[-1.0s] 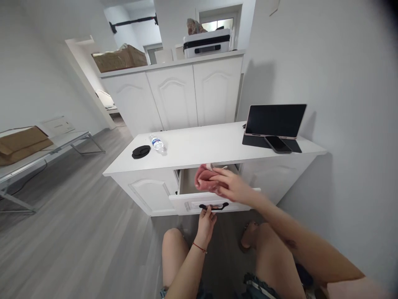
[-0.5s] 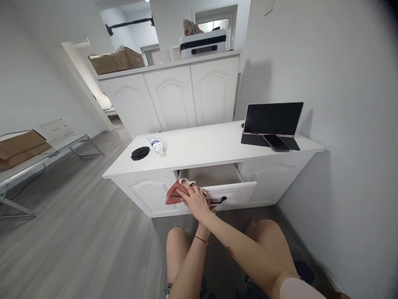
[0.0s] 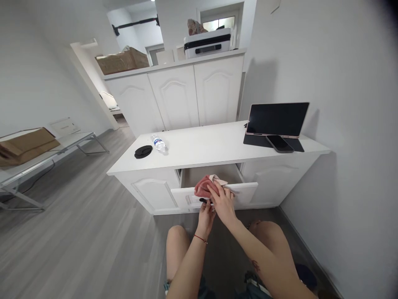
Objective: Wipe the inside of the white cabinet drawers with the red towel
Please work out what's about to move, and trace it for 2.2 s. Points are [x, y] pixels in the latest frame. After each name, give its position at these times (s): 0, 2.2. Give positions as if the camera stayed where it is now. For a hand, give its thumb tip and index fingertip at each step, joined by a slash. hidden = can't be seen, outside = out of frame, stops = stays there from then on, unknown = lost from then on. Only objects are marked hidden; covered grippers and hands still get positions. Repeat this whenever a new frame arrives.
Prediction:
left hand: [213, 199]/[212, 197] [179, 223]/[174, 222]

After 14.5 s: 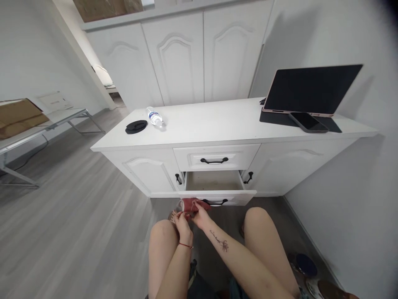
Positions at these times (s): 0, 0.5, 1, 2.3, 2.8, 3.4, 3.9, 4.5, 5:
red towel: [192, 205] [215, 203] [242, 200] [251, 201] [246, 216] [236, 240] [229, 257] [219, 239] [232, 251]
white drawer with black handle: [215, 195] [215, 195] [214, 195] [213, 178] stops
left hand: [184, 212]/[181, 212] [198, 209]/[195, 209] [214, 203]/[211, 204] [212, 183]/[209, 182] [215, 183]/[213, 184] [227, 234]/[226, 218] [219, 262]/[224, 240] [209, 232]/[210, 222] [200, 237]/[212, 231]

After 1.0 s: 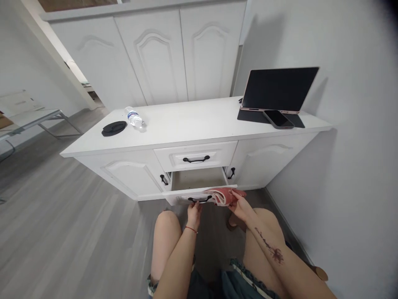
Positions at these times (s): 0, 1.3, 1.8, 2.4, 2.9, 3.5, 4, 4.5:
red towel: [224, 196] [232, 196] [226, 211] [215, 236] [202, 253] [189, 237] [202, 247] [210, 239]
white drawer with black handle: [199, 194] [198, 177] stops
left hand: [199, 201]/[196, 203] [197, 182]/[194, 181] [200, 181]/[198, 183] [205, 231]/[206, 215] [191, 259]/[200, 237] [178, 232]/[182, 222] [173, 238]/[188, 230] [193, 229]/[200, 224]
right hand: [229, 191]/[228, 191] [240, 191]/[238, 192] unknown

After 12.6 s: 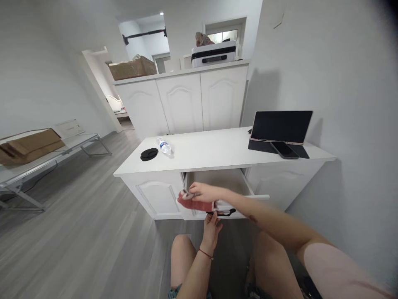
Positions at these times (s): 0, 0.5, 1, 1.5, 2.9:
red towel: [194, 202] [191, 203] [213, 202] [247, 204] [198, 215]
right hand: [194, 201]/[189, 201] [193, 208]/[188, 205] [210, 213]/[201, 207] [245, 212]/[234, 206] [202, 214]/[201, 210]

